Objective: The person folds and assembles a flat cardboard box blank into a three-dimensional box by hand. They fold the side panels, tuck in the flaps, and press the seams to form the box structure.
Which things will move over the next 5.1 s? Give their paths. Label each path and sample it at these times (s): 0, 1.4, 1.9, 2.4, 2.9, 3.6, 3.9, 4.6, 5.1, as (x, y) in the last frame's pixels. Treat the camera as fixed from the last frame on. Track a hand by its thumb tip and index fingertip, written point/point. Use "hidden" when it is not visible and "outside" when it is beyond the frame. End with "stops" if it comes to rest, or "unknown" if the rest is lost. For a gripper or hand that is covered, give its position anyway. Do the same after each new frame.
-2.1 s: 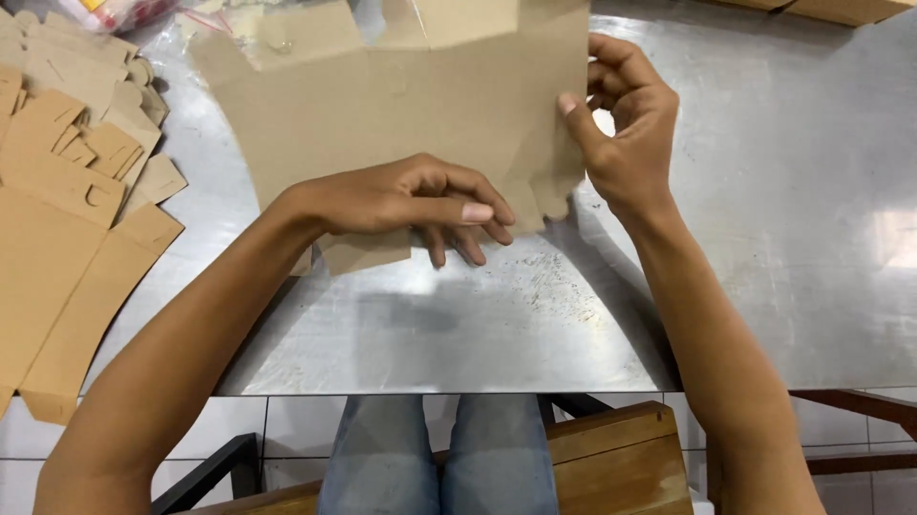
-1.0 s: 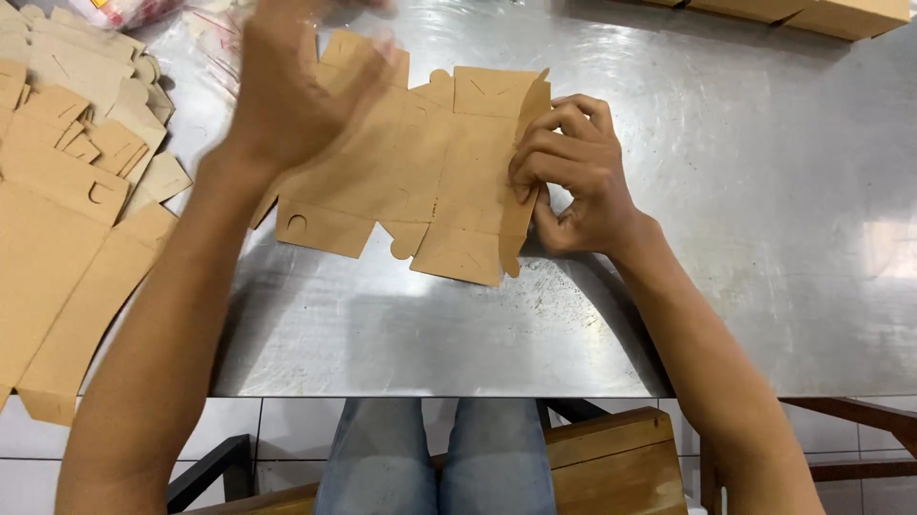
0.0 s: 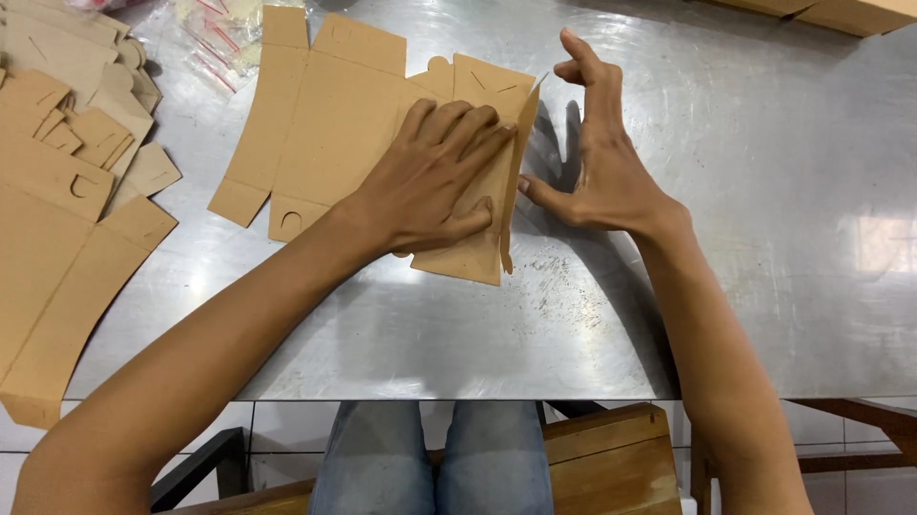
left hand: (496, 205)/(507, 128) (468, 218)/(502, 124) (468, 226)/(500, 128) stops
right hand: (516, 175)/(566, 37) (501, 145)/(525, 80) (492, 204)/(519, 75) (485, 239)/(515, 73) (497, 178)/(534, 64) (514, 124)/(544, 55) (518, 121)/(543, 55) (501, 185)/(534, 62) (489, 224)/(517, 75)

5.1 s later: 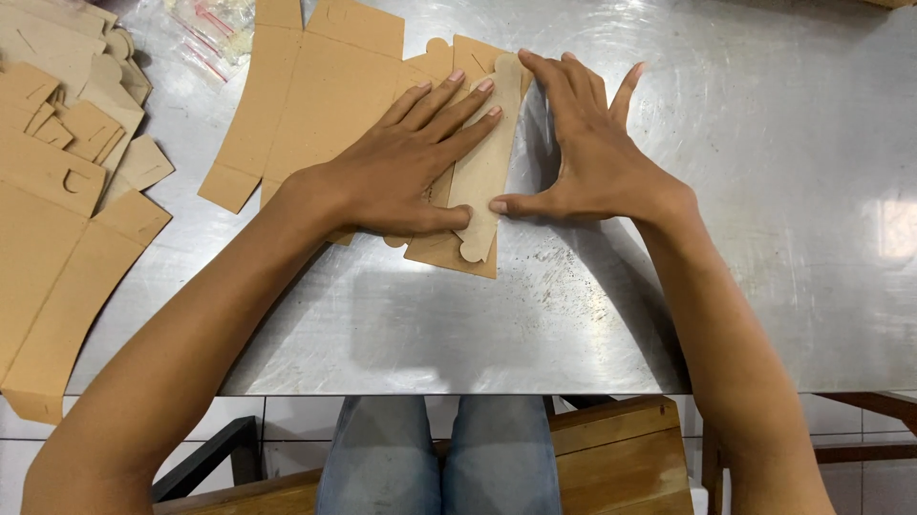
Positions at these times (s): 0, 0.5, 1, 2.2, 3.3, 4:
right hand: (491, 214)/(520, 56) (488, 211)/(510, 63) (506, 146)/(537, 47) (499, 169)/(531, 47) (496, 182)/(531, 49) (519, 95)/(538, 46)

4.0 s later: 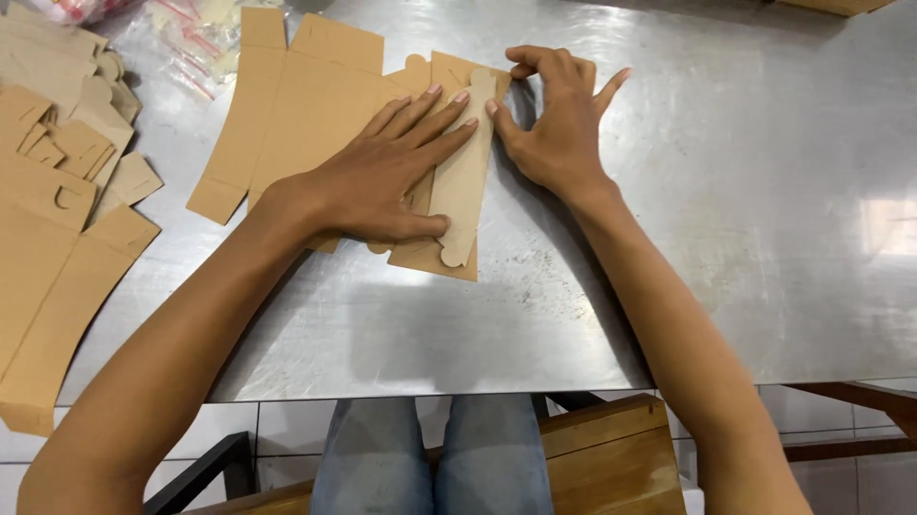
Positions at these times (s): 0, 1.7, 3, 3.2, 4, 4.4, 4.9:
brown die-cut cardboard box blank: (361, 143) (392, 77) (378, 161) stops
left hand: (445, 227)/(479, 122) outside (454, 186)/(468, 131) (485, 223)/(514, 165) (491, 250)/(515, 223) (499, 255)/(512, 224) (502, 253)/(512, 224)
right hand: (493, 107)/(508, 61) (561, 90)/(586, 74) (545, 159)/(536, 178) (548, 178)/(532, 185) (544, 204)/(548, 187) (525, 192)/(544, 179) (520, 190)/(543, 181)

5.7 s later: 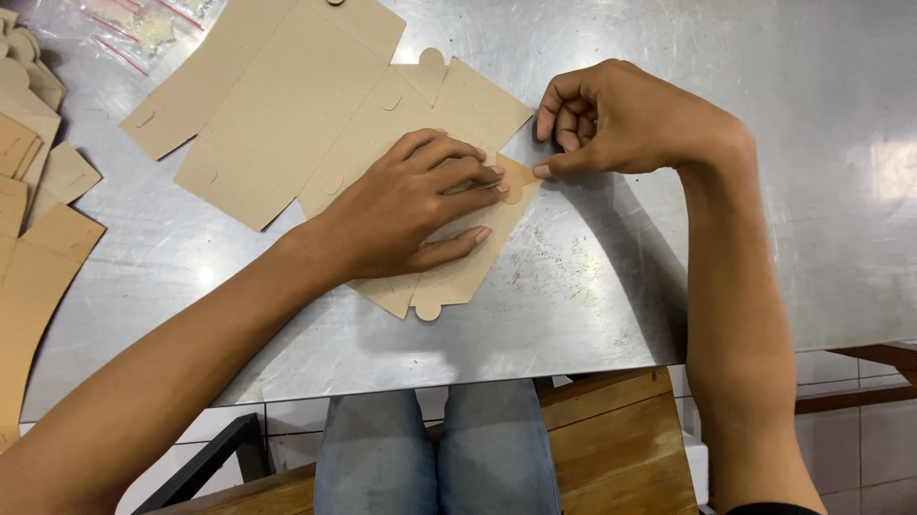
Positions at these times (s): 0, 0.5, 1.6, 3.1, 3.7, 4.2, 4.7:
left hand: (486, 234)/(498, 198) (486, 232)/(495, 201) (486, 236)/(503, 196) (422, 324)/(499, 208) (454, 287)/(505, 184) (442, 265)/(477, 135) (395, 308)/(460, 135)
right hand: (538, 178)/(546, 151) (505, 171)/(535, 143) (541, 180)/(563, 144) (508, 165)/(534, 156) (543, 175)/(555, 157) (486, 184)/(503, 175) (449, 274)/(477, 221)

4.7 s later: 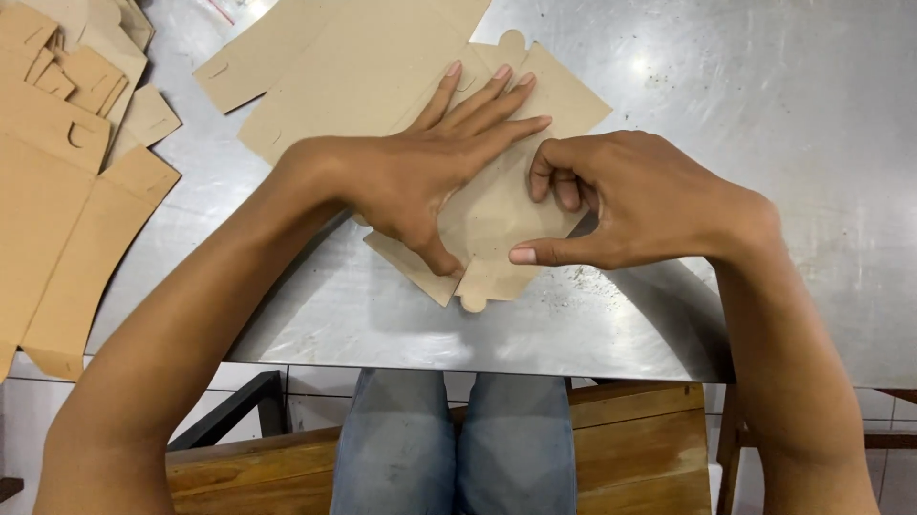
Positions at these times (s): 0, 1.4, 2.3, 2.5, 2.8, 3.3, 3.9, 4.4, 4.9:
left hand: (455, 290)/(548, 117) (507, 289)/(549, 105) (502, 284)/(549, 105) (488, 271)/(548, 104) (484, 265)/(546, 104) (500, 288)/(545, 104) (515, 305)/(542, 96) (511, 303)/(543, 95) (480, 270)/(543, 99)

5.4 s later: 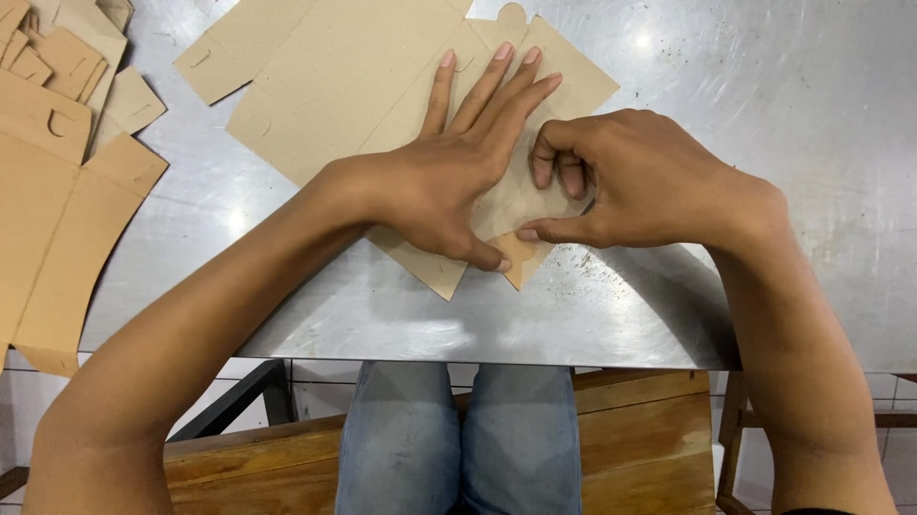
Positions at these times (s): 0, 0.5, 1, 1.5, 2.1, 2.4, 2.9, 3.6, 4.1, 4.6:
left hand: (508, 284)/(553, 78) (522, 295)/(556, 80) (504, 276)/(557, 77) (496, 262)/(561, 80) (507, 278)/(550, 196) (506, 262)/(499, 252) (492, 245)/(465, 224) (516, 261)/(555, 117) (512, 236)/(559, 90) (499, 242)/(539, 101)
right hand: (531, 244)/(553, 191) (530, 244)/(553, 191) (532, 243)/(554, 190) (549, 232)/(555, 196) (621, 143)/(625, 117) (624, 76)/(631, 87) (599, 73)/(591, 30) (568, 74)/(591, 61) (549, 100)/(549, 83) (564, 101)/(562, 72)

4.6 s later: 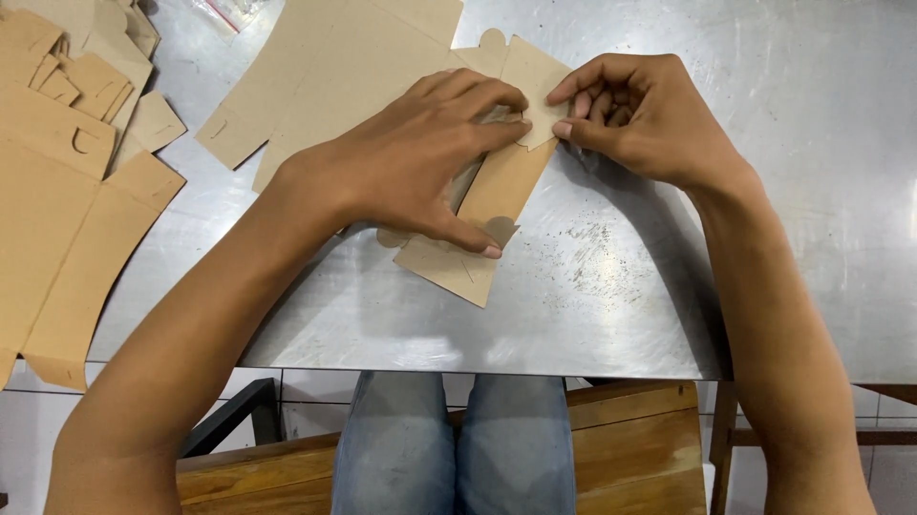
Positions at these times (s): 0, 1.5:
left hand: (493, 259)/(530, 131) (478, 225)/(520, 144)
right hand: (553, 132)/(550, 107) (519, 102)/(553, 100)

